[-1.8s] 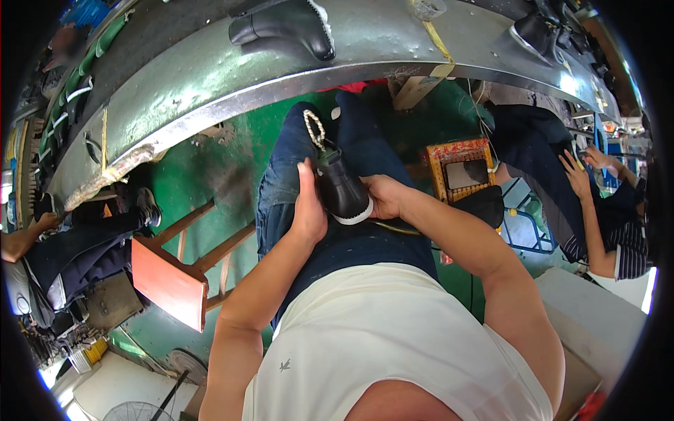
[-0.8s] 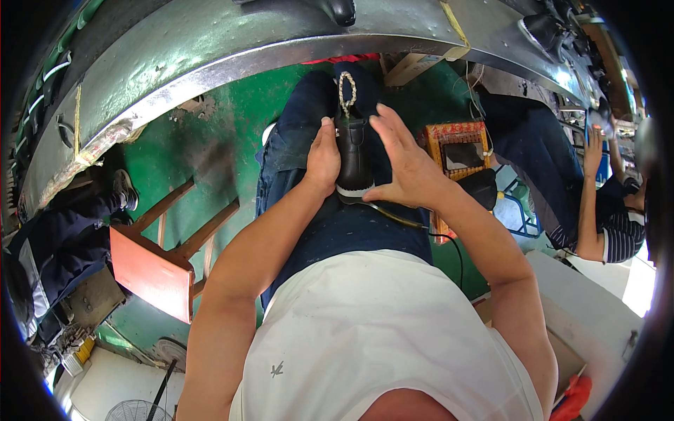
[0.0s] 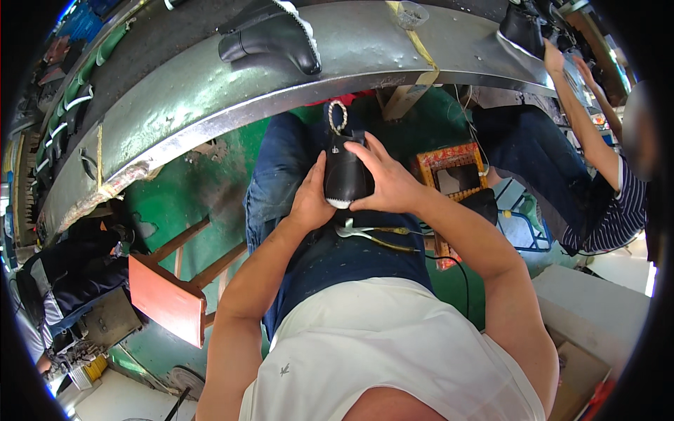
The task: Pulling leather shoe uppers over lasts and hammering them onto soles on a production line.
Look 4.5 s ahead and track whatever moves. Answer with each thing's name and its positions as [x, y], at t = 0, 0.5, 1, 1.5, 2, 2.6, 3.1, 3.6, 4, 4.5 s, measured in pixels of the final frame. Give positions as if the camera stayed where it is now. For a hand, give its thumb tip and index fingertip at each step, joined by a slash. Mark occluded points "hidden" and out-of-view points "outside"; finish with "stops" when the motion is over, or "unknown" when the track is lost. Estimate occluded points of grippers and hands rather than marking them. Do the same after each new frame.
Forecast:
black leather ankle boot on last: [347, 172] [333, 196] [333, 198] [344, 195] [340, 190] [343, 193] [340, 196] [331, 170] [341, 193] [351, 193]
metal lasting pliers with yellowish handles: [374, 234] [386, 227] [375, 210] [367, 195] [350, 199] [374, 180] [355, 172] [391, 177] [396, 185] [383, 194]
left hand: [344, 197]/[318, 150] [331, 180]/[321, 176] [321, 203]/[332, 188] [340, 223]/[315, 187] [310, 179]/[316, 179] [339, 193]/[333, 166] [328, 203]/[311, 189] [319, 205]/[306, 162] [335, 150]/[341, 163] [327, 182]/[333, 178]
right hand: [358, 202]/[353, 150] [406, 249]/[396, 219] [392, 234]/[390, 228] [386, 212]/[387, 199] [365, 215]/[366, 206] [387, 193]/[394, 190] [362, 188]/[372, 193] [394, 187]/[389, 198] [402, 211]/[399, 205] [397, 214]/[394, 212]

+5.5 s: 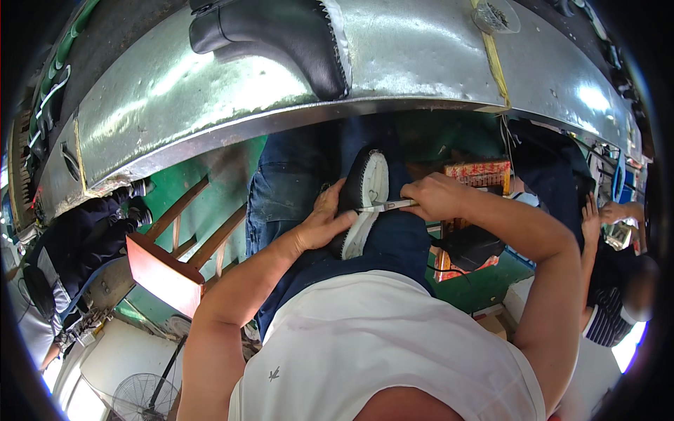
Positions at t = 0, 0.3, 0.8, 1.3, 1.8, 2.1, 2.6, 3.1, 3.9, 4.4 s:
black leather ankle boot on last: [361, 200] [363, 200] [365, 193] [371, 194] [366, 192] [364, 191] [340, 188] [134, 15] outside outside
black leather ankle boot on last: [279, 37] [279, 37] [279, 37] [279, 37] [279, 37] [279, 37] [279, 37] [279, 37] [293, 18] [280, 26]
metal lasting pliers with yellowish handles: [394, 205] [395, 211] [398, 196] [419, 185] [392, 199] [390, 206] [406, 202] [395, 193] [397, 193] [407, 196]
left hand: [352, 213]/[343, 178] [363, 222]/[349, 170] [361, 207]/[345, 167] [370, 203]/[377, 170] [368, 207]/[334, 170] [357, 232]/[339, 179] [337, 176]/[331, 160] outside outside outside
right hand: [405, 213]/[412, 200] [406, 222]/[405, 207] [401, 212]/[404, 199] [417, 202]/[419, 213] [395, 214]/[404, 211] [395, 224]/[405, 220] [411, 208]/[401, 218] [402, 199]/[393, 213] [402, 195]/[392, 210] [412, 200]/[400, 213]

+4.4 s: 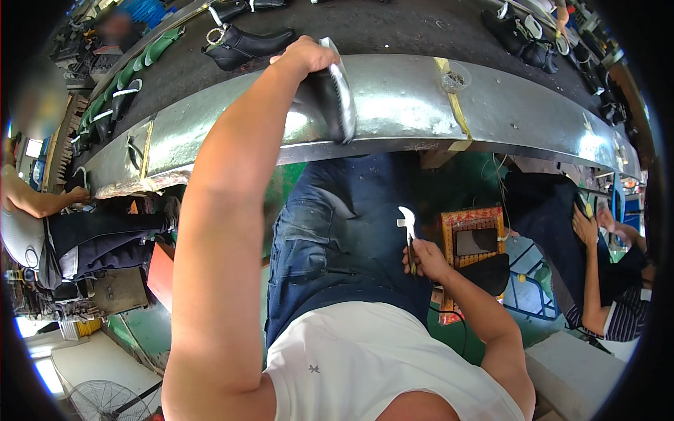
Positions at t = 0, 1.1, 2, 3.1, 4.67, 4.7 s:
black leather ankle boot on last: [321, 95] [349, 245] [354, 243] [367, 242] [371, 237] [371, 237]
metal lasting pliers with yellowish handles: [410, 237] [380, 240] [384, 229] [393, 213] [393, 237] [394, 237]
left hand: [333, 60]/[312, 51] [347, 217]/[340, 191] [355, 208]/[355, 189] [349, 262]/[341, 227] [355, 240]/[346, 218] [358, 241]/[351, 218]
right hand: [414, 239]/[404, 253] [378, 259]/[375, 257] [387, 248]/[395, 248] [386, 237]/[398, 228] [401, 250]/[408, 241] [401, 250]/[408, 241]

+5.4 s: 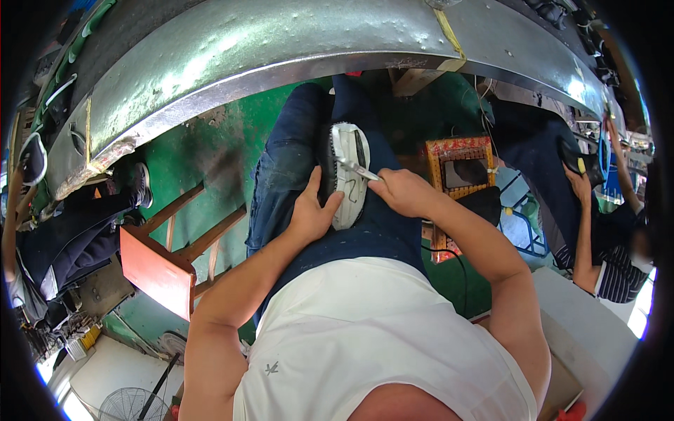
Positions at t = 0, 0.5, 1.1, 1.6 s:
black leather ankle boot on last: [345, 175] [319, 139] [347, 171] [349, 169]
metal lasting pliers with yellowish handles: [364, 173] [422, 153] [385, 193] [380, 182]
left hand: [339, 196]/[312, 164] [311, 163]/[305, 122] [334, 179]/[329, 171] [335, 175]/[330, 169]
right hand: [372, 185]/[384, 186] [410, 194]/[405, 189] [402, 218]/[401, 219] [394, 206]/[392, 202]

